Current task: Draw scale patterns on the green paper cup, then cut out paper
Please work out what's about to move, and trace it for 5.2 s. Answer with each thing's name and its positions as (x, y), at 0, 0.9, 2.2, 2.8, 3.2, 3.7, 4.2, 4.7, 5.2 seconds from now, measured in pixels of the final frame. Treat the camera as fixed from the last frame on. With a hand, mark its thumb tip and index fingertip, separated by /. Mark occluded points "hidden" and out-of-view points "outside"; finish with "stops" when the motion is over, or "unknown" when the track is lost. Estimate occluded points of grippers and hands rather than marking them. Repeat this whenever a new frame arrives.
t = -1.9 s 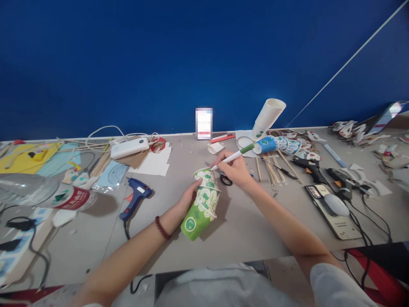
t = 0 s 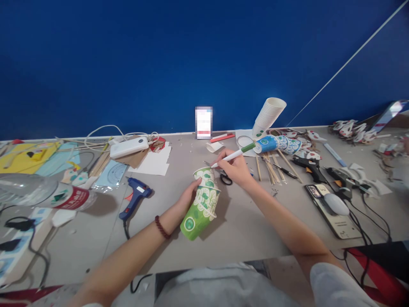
left hand: (202, 180)/(214, 185) (202, 180)/(214, 185) (200, 176)/(215, 182) (194, 176)/(210, 182) stops

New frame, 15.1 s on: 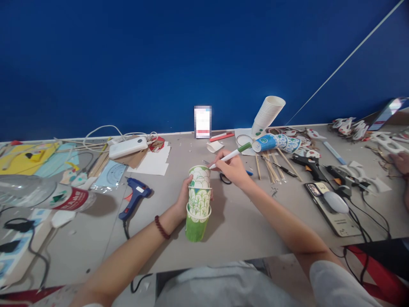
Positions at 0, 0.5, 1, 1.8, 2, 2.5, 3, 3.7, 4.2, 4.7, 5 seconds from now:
green decorated paper cup stack: (198, 204) (198, 204) (197, 204) (209, 202) stops

